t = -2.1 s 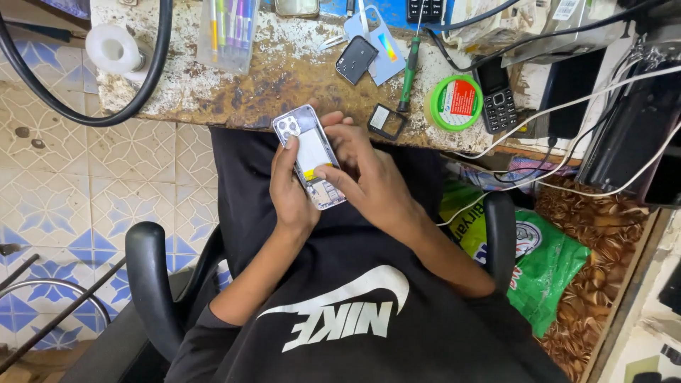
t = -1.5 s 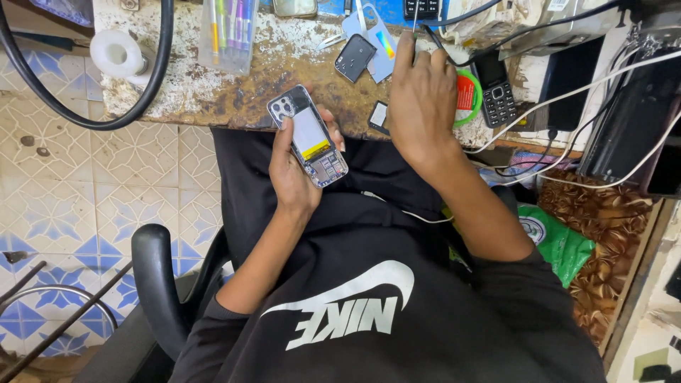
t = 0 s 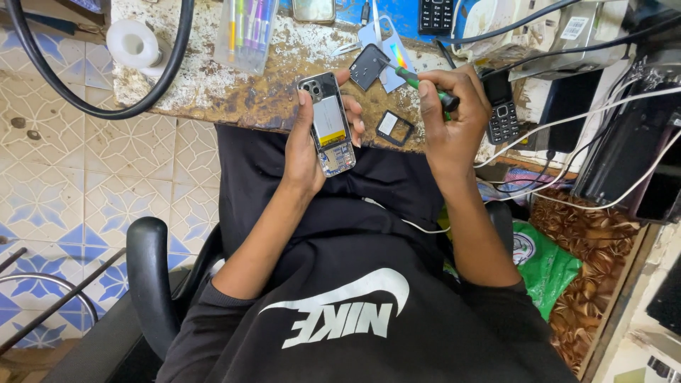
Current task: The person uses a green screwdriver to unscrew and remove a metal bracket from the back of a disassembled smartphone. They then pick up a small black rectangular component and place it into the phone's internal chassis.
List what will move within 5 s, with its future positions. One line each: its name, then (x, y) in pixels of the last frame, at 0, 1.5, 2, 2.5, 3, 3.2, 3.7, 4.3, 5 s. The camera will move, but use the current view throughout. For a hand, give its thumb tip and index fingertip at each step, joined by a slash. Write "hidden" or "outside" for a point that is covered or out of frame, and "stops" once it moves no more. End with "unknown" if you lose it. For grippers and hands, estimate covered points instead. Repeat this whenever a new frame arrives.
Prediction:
green-handled screwdriver: (417, 83) (400, 112) (400, 112) (400, 112) (403, 113) (392, 140) (364, 156) (359, 155) (336, 157)
left hand: (303, 95)/(348, 72) (314, 98)/(350, 74) (317, 98)/(350, 74) (319, 99)/(350, 73) (308, 98)/(343, 64) (287, 91)/(337, 62) (289, 92)/(337, 64) (293, 96)/(338, 66) (286, 95)/(334, 66)
right hand: (427, 85)/(420, 79) (418, 116)/(404, 106) (417, 115)/(403, 106) (418, 115)/(404, 107) (418, 121)/(413, 114) (410, 145)/(410, 139) (377, 162)/(378, 152) (367, 161)/(371, 152) (352, 170)/(344, 160)

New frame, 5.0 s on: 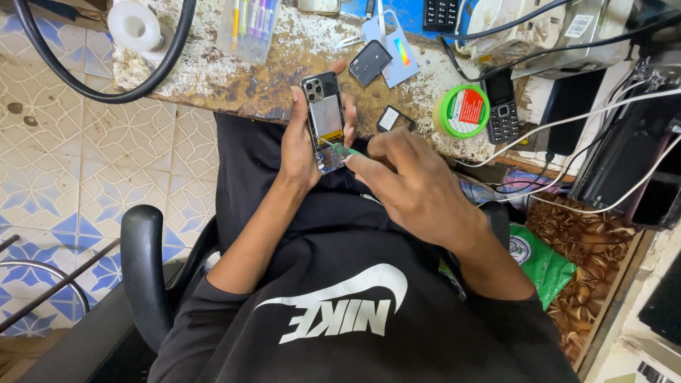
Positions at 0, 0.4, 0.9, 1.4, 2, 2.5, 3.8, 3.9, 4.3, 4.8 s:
green-handled screwdriver: (347, 152) (339, 147) (337, 142) (343, 137) (339, 139) (342, 136) (412, 83) (409, 86) (404, 89) (410, 91)
right hand: (361, 167)/(354, 157) (325, 173)/(354, 152) (337, 142)/(351, 139) (325, 147)/(373, 149) (345, 133)/(351, 133) (328, 141)/(364, 136) (418, 87)/(418, 82) (410, 89)/(413, 86) (404, 93)/(405, 87) (415, 95)/(415, 90)

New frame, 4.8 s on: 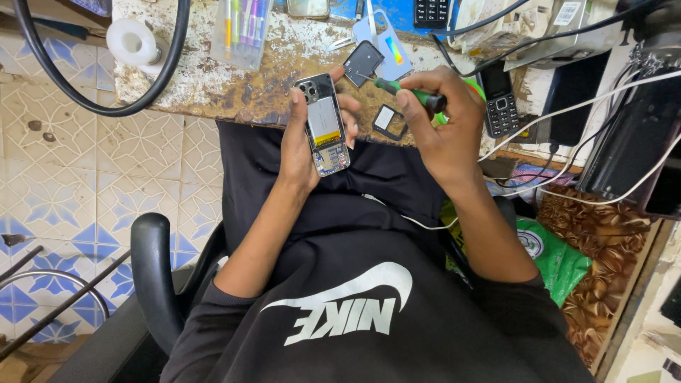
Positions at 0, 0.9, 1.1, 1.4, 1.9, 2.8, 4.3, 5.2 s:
green-handled screwdriver: (398, 90) (406, 91) (408, 91) (404, 126) (399, 145) (391, 150) (375, 146) (378, 140)
right hand: (403, 94)/(404, 89) (414, 92)/(412, 86) (418, 94)/(414, 87) (422, 124)/(423, 121) (416, 143)/(416, 142) (405, 151)/(406, 149) (364, 150)/(400, 156) (369, 142)/(402, 141)

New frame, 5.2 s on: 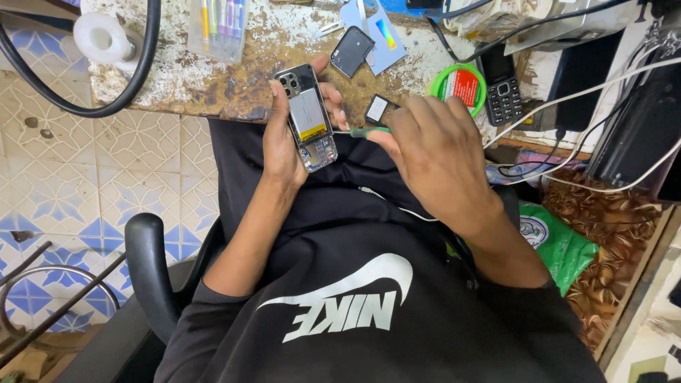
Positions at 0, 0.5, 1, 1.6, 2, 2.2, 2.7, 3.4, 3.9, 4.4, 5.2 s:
opened smartphone with exposed battery: (306, 118) (308, 119) (309, 117) (314, 116) (314, 117) (313, 117) (318, 123) stops
green-handled screwdriver: (375, 133) (375, 137) (378, 134) (401, 80) (395, 85) (399, 82) (398, 86) (396, 91) (398, 103) (396, 105) (385, 121)
right hand: (365, 135)/(400, 133) (368, 148)/(383, 131) (372, 142)/(390, 135) (408, 85)/(409, 78) (393, 85)/(394, 78) (406, 86)/(404, 78) (432, 76)/(422, 84) (426, 78)/(419, 86) (422, 82)/(419, 95) (418, 86)/(418, 100) (394, 116)/(399, 117)

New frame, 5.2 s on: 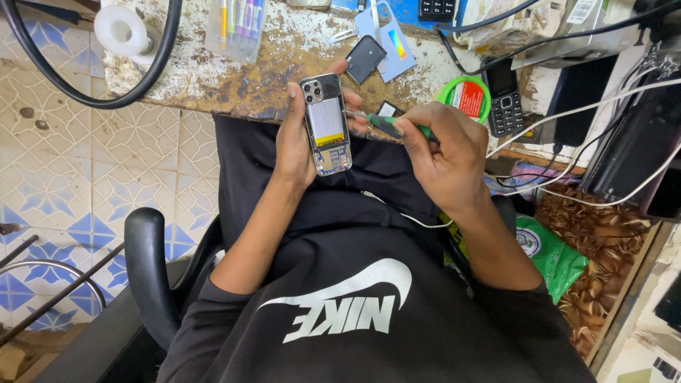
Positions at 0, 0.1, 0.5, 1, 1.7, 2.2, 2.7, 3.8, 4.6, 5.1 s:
green-handled screwdriver: (392, 126) (392, 127) (390, 128) (405, 109) (395, 110) (394, 110) (386, 112) (383, 113) (379, 117) (377, 117)
left hand: (293, 87)/(345, 63) (295, 87)/(345, 63) (294, 86)/(345, 64) (314, 91)/(350, 67) stops
right hand: (400, 121)/(405, 123) (397, 125)/(402, 123) (390, 131)/(401, 132) (412, 119)/(421, 117) (396, 116)/(399, 107) (396, 116)/(400, 110) (384, 125)/(387, 117) (381, 129)/(384, 123) (375, 137)/(375, 133) (376, 140)/(373, 134)

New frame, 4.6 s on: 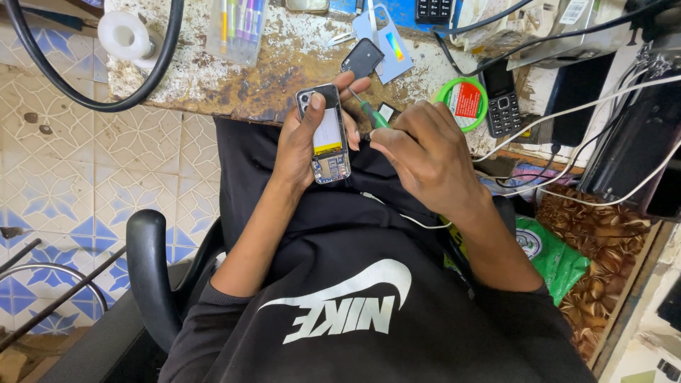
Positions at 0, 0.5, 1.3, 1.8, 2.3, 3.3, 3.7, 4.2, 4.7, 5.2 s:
green-handled screwdriver: (377, 119) (375, 119) (375, 117) (384, 114) (391, 135) (374, 144) (369, 136) (370, 123) stops
left hand: (318, 96)/(351, 74) (318, 95)/(350, 74) (317, 99)/(351, 73) (317, 98)/(353, 76) (310, 97)/(334, 59) (304, 96)/(342, 68) (293, 91)/(337, 63) (286, 90)/(337, 64) stops
right hand: (373, 139)/(373, 135) (374, 141)/(371, 136) (373, 139)/(378, 135) (381, 134)/(388, 126) (399, 153)/(405, 143) (371, 156)/(379, 139) (376, 146)/(379, 133) (368, 132)/(381, 123) (360, 137)/(392, 127) (366, 128)/(386, 122)

